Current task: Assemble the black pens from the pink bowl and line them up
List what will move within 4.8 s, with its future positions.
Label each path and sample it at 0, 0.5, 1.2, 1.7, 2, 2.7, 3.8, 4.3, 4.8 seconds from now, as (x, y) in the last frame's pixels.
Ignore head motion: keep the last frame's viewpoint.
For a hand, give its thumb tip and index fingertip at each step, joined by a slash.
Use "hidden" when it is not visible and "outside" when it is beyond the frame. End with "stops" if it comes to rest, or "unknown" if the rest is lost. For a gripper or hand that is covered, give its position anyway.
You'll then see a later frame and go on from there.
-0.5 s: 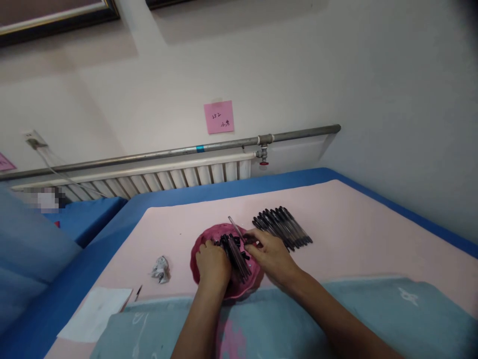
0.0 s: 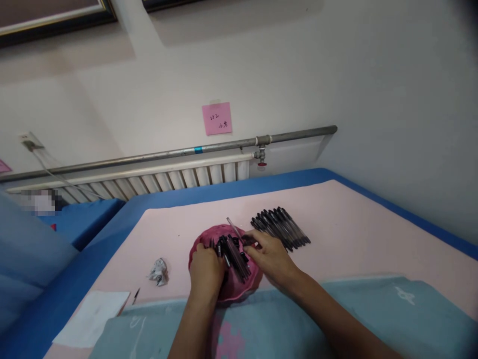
clear pen barrel with black grip: (237, 232) (227, 248) (225, 253) stops
left hand: (218, 254)/(215, 256) (195, 237)/(192, 238) (194, 236)/(189, 236) (195, 236)/(190, 236) (195, 235)/(190, 236) (196, 235)/(191, 237) (191, 235)/(187, 236) (194, 234)/(189, 236) (195, 236)/(191, 238)
right hand: (248, 246)/(240, 240) (243, 257)/(229, 253) (242, 260)/(231, 261) (244, 262)/(232, 263) (244, 261)/(232, 262) (244, 262)/(232, 262) (241, 259)/(229, 259) stops

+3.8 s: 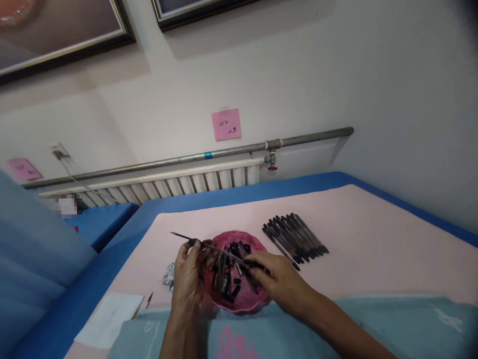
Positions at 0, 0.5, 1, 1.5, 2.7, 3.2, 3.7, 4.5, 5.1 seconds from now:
clear pen barrel with black grip: (237, 259) (236, 259) (236, 259) (234, 249) (223, 250) (220, 249) (225, 252) stops
thin black ink refill: (191, 239) (193, 239) (196, 240) (214, 231) hidden hidden hidden hidden hidden
left hand: (202, 241)/(199, 242) (206, 241)/(201, 243) (207, 242)/(202, 245) (229, 250)/(228, 244) (229, 251)/(229, 242) (226, 251)/(223, 245) (229, 250)/(226, 246) (232, 250)/(228, 246) (234, 251)/(231, 247)
right hand: (254, 268)/(241, 268) (254, 268)/(241, 268) (254, 267)/(241, 266) (253, 263)/(245, 255) (251, 257)/(252, 262) (256, 248)/(245, 242) (249, 259)/(247, 254) (251, 257)/(248, 255) (251, 259)/(248, 262)

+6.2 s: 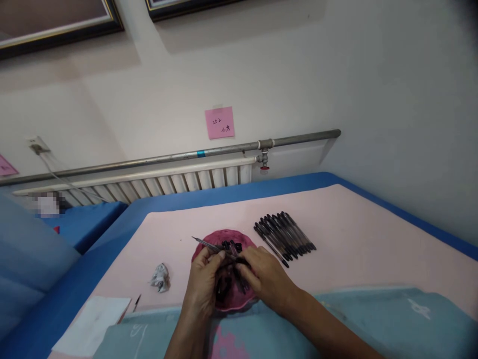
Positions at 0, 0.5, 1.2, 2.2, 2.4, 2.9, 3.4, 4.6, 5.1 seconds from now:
clear pen barrel with black grip: (220, 251) (228, 253) (240, 241) (238, 242) (238, 243) (237, 243) (238, 243) (229, 264) (232, 248)
left hand: (226, 250)/(224, 247) (240, 258)/(237, 255) (195, 250)/(199, 248) (195, 253)/(198, 250) (194, 254)/(197, 252) (219, 267)/(225, 267) (228, 283)/(233, 281) (214, 250)/(212, 248) (213, 254)/(216, 252)
right hand: (238, 266)/(240, 268) (242, 267)/(237, 262) (246, 253)/(240, 250) (246, 256)/(239, 250) (246, 256)/(239, 250) (246, 256)/(239, 251) (246, 256)/(239, 250) (239, 273)/(233, 275) (244, 259)/(236, 257)

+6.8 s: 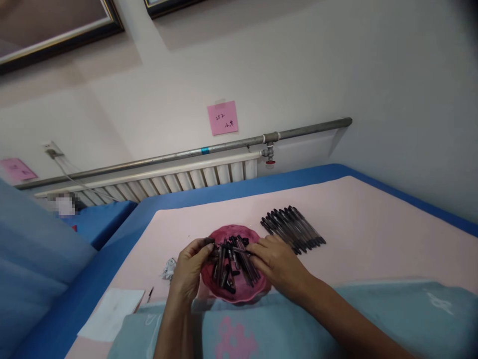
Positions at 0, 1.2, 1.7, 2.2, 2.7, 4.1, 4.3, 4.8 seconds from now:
clear pen barrel with black grip: (243, 250) (229, 259) (232, 258) (233, 259) (234, 258) (237, 242) (238, 241) (232, 258)
left hand: (213, 244)/(214, 240) (216, 246)/(211, 236) (217, 242)/(216, 239) (218, 242)/(216, 242) (219, 241)/(219, 238) (227, 270)/(230, 267) (228, 268)/(229, 266) (200, 240)/(198, 241)
right hand: (252, 254)/(246, 254) (246, 268)/(240, 277) (245, 267)/(239, 273) (244, 267)/(238, 273) (244, 266)/(239, 273) (249, 255)/(241, 254) (250, 255)/(242, 253) (247, 268)/(242, 274)

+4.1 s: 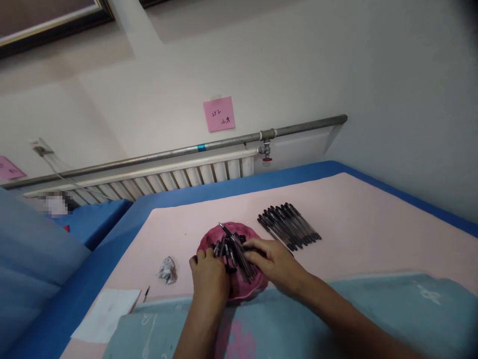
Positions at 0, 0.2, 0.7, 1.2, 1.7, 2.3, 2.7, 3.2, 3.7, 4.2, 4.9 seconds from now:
clear pen barrel with black grip: (235, 239) (235, 238) (229, 256) (231, 254) (261, 224) (274, 233) (277, 240) (277, 240) hidden hidden hidden
black pen cap: hidden hidden (197, 238) (215, 242) (251, 213) (264, 223) hidden hidden hidden hidden hidden
clear pen barrel with black grip: hidden hidden hidden hidden hidden hidden hidden hidden (245, 245) (250, 246) (251, 234)
left hand: (224, 267)/(228, 265) (225, 265)/(227, 263) (197, 238)/(195, 239) (221, 243)/(217, 245) (215, 241)/(215, 238) (214, 242)/(214, 241) (216, 243)/(216, 244) (222, 251)/(226, 250) (233, 261)/(234, 260) (236, 259)/(237, 259) (227, 254)/(226, 258)
right hand: (247, 252)/(238, 252) (248, 252)/(239, 250) (245, 265)/(240, 271) (248, 266)/(244, 271) (274, 235)/(270, 238) (287, 231)/(286, 234) (251, 252)/(249, 255) (244, 255)/(240, 253) (253, 246)/(247, 244) (258, 246)/(250, 241) (257, 243)/(248, 236)

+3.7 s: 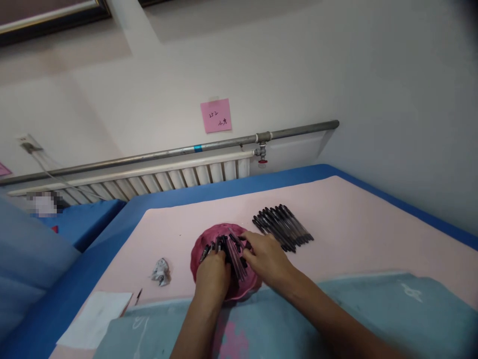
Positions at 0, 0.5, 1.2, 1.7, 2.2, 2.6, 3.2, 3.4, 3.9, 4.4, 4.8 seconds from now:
clear pen barrel with black grip: (239, 245) (244, 247) (245, 234) (240, 244) (226, 257) (227, 258) (228, 247) (227, 248) (212, 246) stops
thin black ink refill: hidden hidden (218, 245) (204, 235) (189, 233) (192, 233) (216, 232) hidden hidden hidden hidden
left hand: (227, 262)/(228, 260) (230, 260)/(231, 260) (221, 255)/(220, 259) (211, 245)/(209, 243) (202, 238)/(197, 239) (204, 239)/(198, 239) (234, 257)/(234, 250) (230, 250)/(231, 245) (213, 242)/(211, 240) stops
right hand: (247, 246)/(241, 245) (252, 246)/(244, 242) (251, 243)/(242, 236) (249, 253)/(240, 249) (247, 269)/(232, 268) (247, 269)/(232, 268) (240, 261)/(237, 255) (241, 250)/(239, 249) (249, 254)/(244, 253) (248, 251)/(242, 251) (248, 244)/(247, 248)

